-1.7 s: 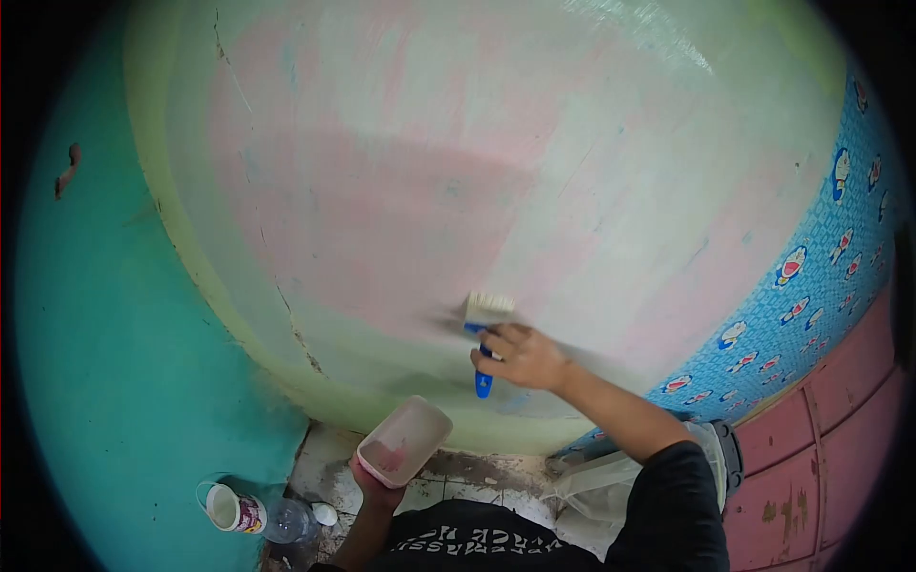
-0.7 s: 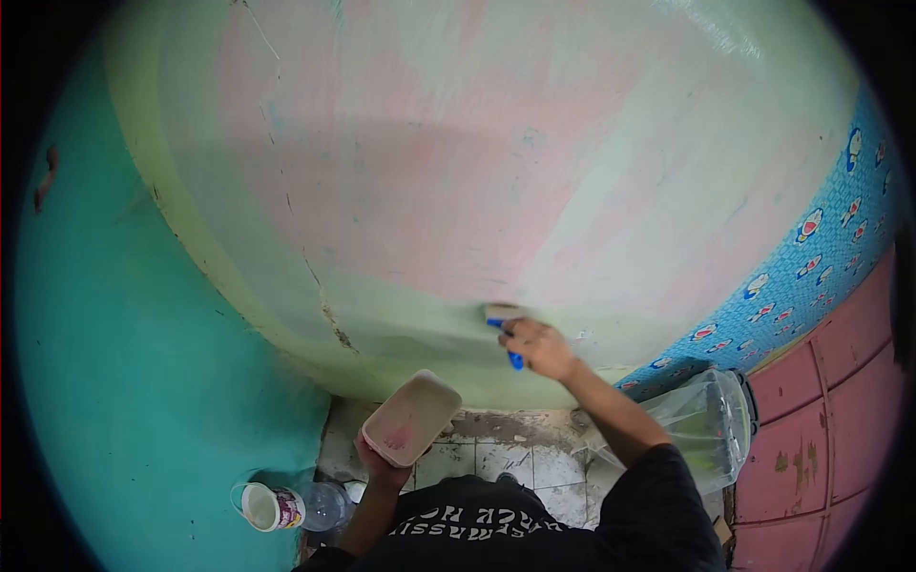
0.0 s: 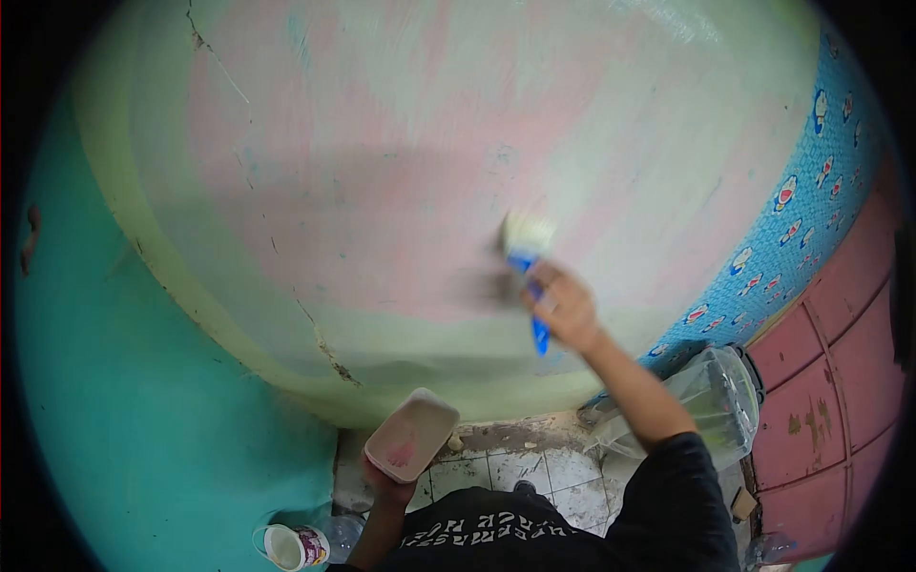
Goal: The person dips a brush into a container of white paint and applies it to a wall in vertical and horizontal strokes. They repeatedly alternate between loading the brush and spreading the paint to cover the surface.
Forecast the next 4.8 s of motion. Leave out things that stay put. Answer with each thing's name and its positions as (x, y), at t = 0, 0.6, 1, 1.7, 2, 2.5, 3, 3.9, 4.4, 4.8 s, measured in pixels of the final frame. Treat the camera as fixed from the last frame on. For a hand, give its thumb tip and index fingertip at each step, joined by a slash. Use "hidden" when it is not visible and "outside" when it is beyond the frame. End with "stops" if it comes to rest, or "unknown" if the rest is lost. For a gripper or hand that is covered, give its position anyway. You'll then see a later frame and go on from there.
blue-handled paintbrush: (527, 267) (709, 18) (579, 241) (756, 48) (622, 230) (646, 222) (717, 139) (605, 352) (655, 366) (635, 380)
pink rectangular paint container: (411, 435) (423, 436) (427, 433) (445, 437) (462, 427) (488, 421) (517, 414) (519, 437) (561, 411) (587, 411)
left hand: (363, 445)/(395, 425) (375, 440)/(411, 421) (377, 440)/(413, 421) (402, 446)/(430, 426) (422, 448)/(442, 420) (439, 439)/(469, 413) (471, 433)/(500, 408) (478, 460)/(500, 431) (513, 423)/(538, 397) (547, 413)/(562, 389)
right hand: (537, 305)/(526, 294) (713, 37)/(708, 21) (583, 277)/(572, 263) (760, 54)/(760, 44) (627, 262)/(620, 249) (659, 242)/(656, 227) (716, 169)/(716, 151) (615, 356)/(613, 350) (674, 356)/(670, 355) (640, 373)/(642, 372)

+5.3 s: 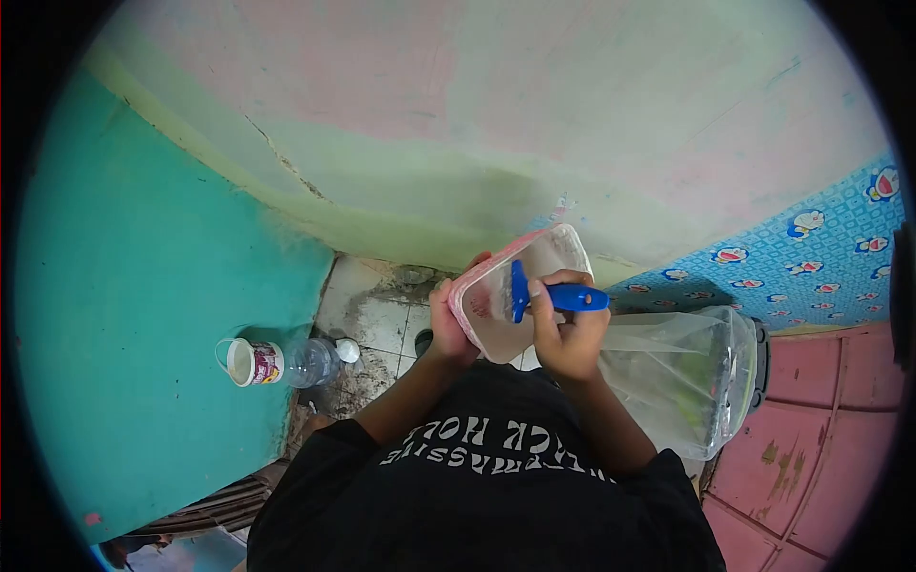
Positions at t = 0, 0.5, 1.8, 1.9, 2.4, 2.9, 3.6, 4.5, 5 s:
blue-handled paintbrush: (530, 293) (523, 301) (529, 323) (526, 321) (501, 285) (412, 244) (404, 216) hidden (368, 73)
pink rectangular paint container: (507, 287) (512, 288) (512, 277) (509, 275) (470, 248) (397, 218) (364, 212) (359, 196) (344, 218)
left hand: (446, 277)/(490, 252) (450, 275)/(497, 254) (432, 285)/(470, 245) (430, 282)/(468, 242) (392, 251)/(435, 215) (328, 220)/(372, 188) (315, 205)/(362, 193) (306, 194)/(356, 185) (298, 211)/(344, 205)
right hand: (535, 287)/(544, 285) (520, 297)/(531, 293) (526, 311)/(547, 317) (524, 308)/(545, 314) (504, 270)/(526, 279) (422, 224)/(439, 236) (425, 218)/(443, 216) unknown

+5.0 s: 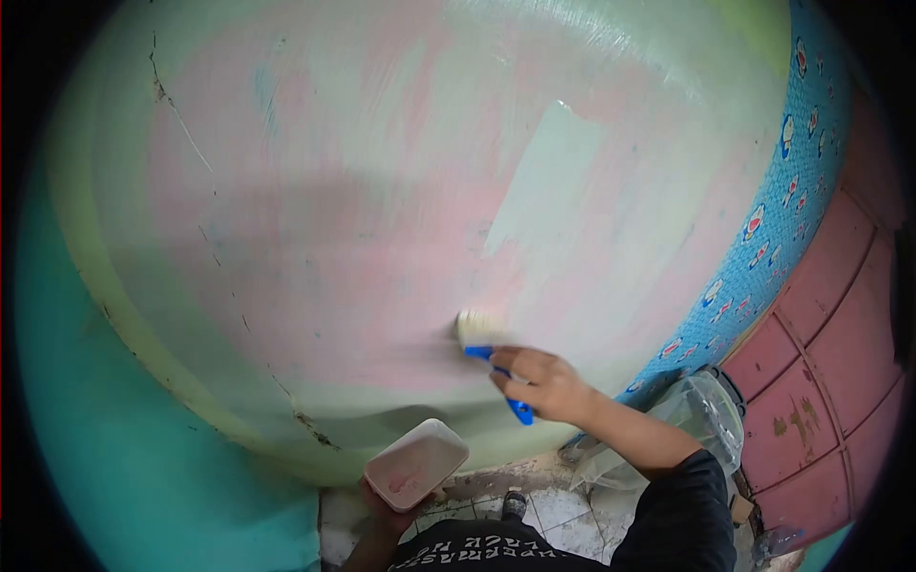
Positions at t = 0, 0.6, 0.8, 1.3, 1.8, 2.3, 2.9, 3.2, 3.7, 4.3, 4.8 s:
blue-handled paintbrush: (488, 356) (561, 220) (474, 393) (601, 177) (492, 373) (528, 297) (548, 288) (468, 418) (511, 336) (558, 255) (567, 302)
pink rectangular paint container: (415, 465) (392, 474) (391, 476) (395, 479) (402, 482) (403, 491) (395, 491) (394, 488) (391, 481) (391, 480) (424, 473)
left hand: (366, 469)/(406, 453) (346, 481)/(381, 464) (347, 483)/(378, 465) (352, 486)/(383, 467) (355, 491)/(388, 473) (363, 505)/(387, 480) (400, 514)/(384, 484) (388, 513)/(378, 482) (346, 492)/(374, 473) (347, 493)/(376, 471) (377, 494)/(408, 465)
right hand: (514, 382)/(503, 374) (569, 254)/(569, 246) (493, 413)/(484, 409) (609, 208)/(616, 198) (510, 395)/(497, 386) (537, 327)/(535, 316) (548, 319)/(551, 314) (481, 436)/(470, 430) (510, 366)/(510, 357) (589, 272)/(577, 263) (578, 334)/(575, 320)

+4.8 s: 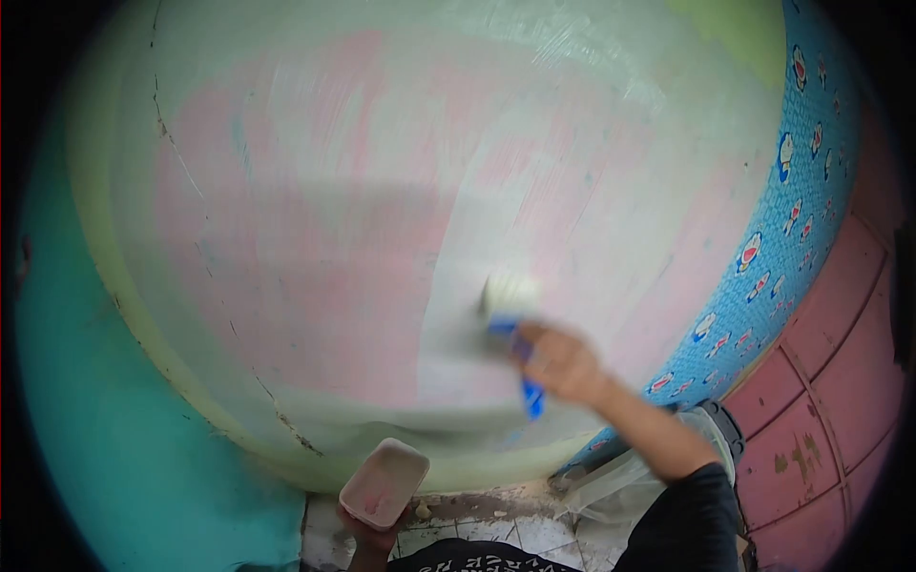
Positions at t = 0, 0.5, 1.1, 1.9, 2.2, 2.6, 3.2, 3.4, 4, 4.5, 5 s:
blue-handled paintbrush: (512, 333) (699, 52) (576, 196) (566, 75) (459, 246) (447, 271) (416, 433) (445, 359) (493, 374) (631, 251) (491, 427)
pink rectangular paint container: (384, 483) (427, 496) (419, 514) (403, 521) (369, 511) (344, 503) (329, 497) (328, 493) (376, 488) (412, 497) (418, 508)
left hand: (337, 495)/(370, 474) (449, 516)/(407, 489) (380, 543)/(398, 511) (365, 548)/(381, 519) (332, 539)/(350, 511) (306, 521)/(328, 497) (356, 524)/(304, 500) (354, 520)/(303, 499) (335, 509)/(358, 484) (372, 528)/(390, 498) (384, 535)/(397, 506)
right hand: (524, 366)/(516, 351) (707, 69)/(709, 54) (591, 203)/(581, 189) (574, 64)/(567, 44) (470, 284)/(457, 270) (464, 285)/(454, 261) (429, 446)/(419, 444) (467, 378)/(451, 366) (500, 401)/(493, 395) (634, 266)/(632, 261) (496, 439)/(493, 431)

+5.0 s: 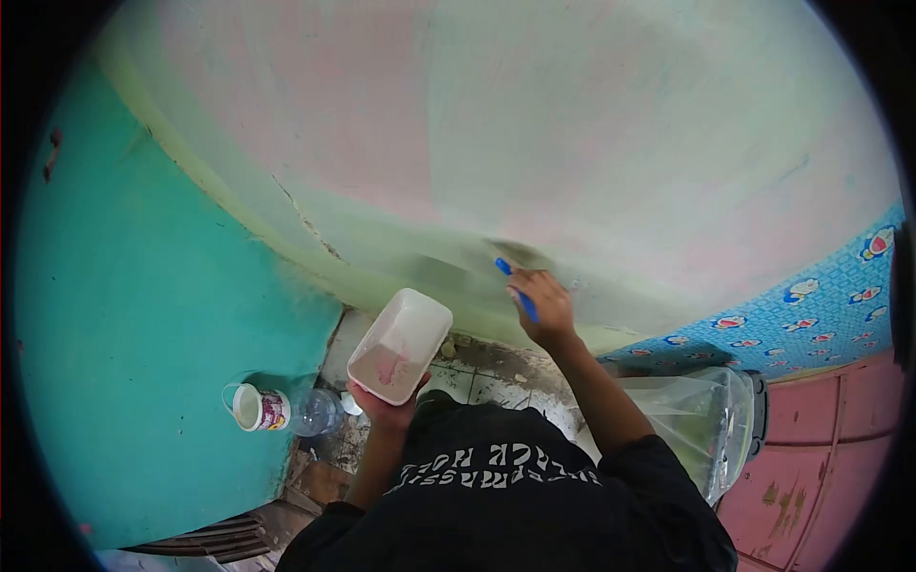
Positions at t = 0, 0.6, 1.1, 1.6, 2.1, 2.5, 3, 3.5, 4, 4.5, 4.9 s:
blue-handled paintbrush: (511, 276) (446, 288) (339, 281) (324, 301) (312, 326) (306, 318) (308, 314) (350, 290) (485, 144) outside (377, 23)
pink rectangular paint container: (399, 346) (377, 308) (342, 303) (336, 305) (340, 290) (327, 288) (331, 292) (339, 283) (362, 280) (364, 301) (340, 308)
left hand: (349, 367)/(379, 337) (328, 312)/(360, 287) (295, 300)/(331, 277) (286, 294)/(329, 274) (285, 283)/(327, 259) (273, 285)/(313, 257) (281, 286)/(318, 261) (293, 278)/(330, 257) (314, 284)/(359, 263) (314, 303)/(349, 285) (295, 319)/(323, 300)
right hand: (512, 293)/(511, 281) (462, 284)/(465, 273) (337, 277)/(345, 275) (327, 294)/(334, 296) (310, 319)/(321, 320) (307, 306)/(319, 316) (314, 302)/(317, 311) (361, 290)/(370, 290) (510, 165)/(547, 143) (391, 46)/(357, 26) (403, 37)/(384, 15)

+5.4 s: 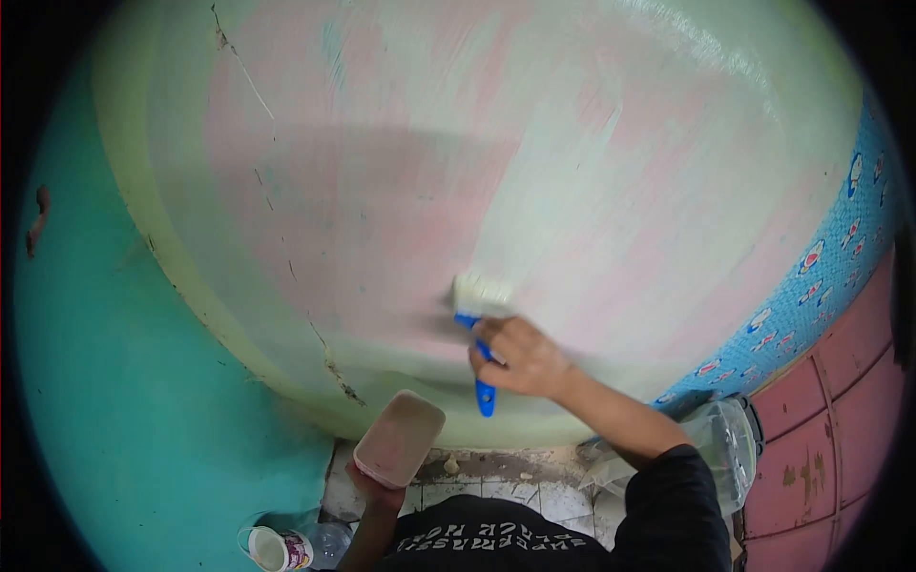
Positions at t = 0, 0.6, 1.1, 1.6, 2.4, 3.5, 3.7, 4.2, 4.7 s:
blue-handled paintbrush: (478, 327) (554, 237) (501, 318) (467, 408) (464, 400) (508, 258) (514, 269) (498, 339) (559, 281)
pink rectangular paint container: (399, 439) (365, 441) (354, 450) (348, 451) (342, 449) (341, 443) (341, 443) (342, 442) (355, 444)
left hand: (353, 454)/(376, 434) (317, 452)/(349, 431) (306, 458)/(338, 440) (300, 460)/(330, 441) (294, 456)/(325, 438) (295, 450)/(323, 433) (297, 449)/(325, 432) (297, 449)/(325, 432) (309, 452)/(338, 433)
right hand: (488, 357)/(483, 353) (558, 263)/(557, 255) (516, 340)/(505, 330) (476, 426)/(465, 415) (475, 416)/(463, 406) (520, 284)/(511, 275) (520, 294)/(509, 288) (516, 364)/(504, 351) (565, 312)/(559, 302)

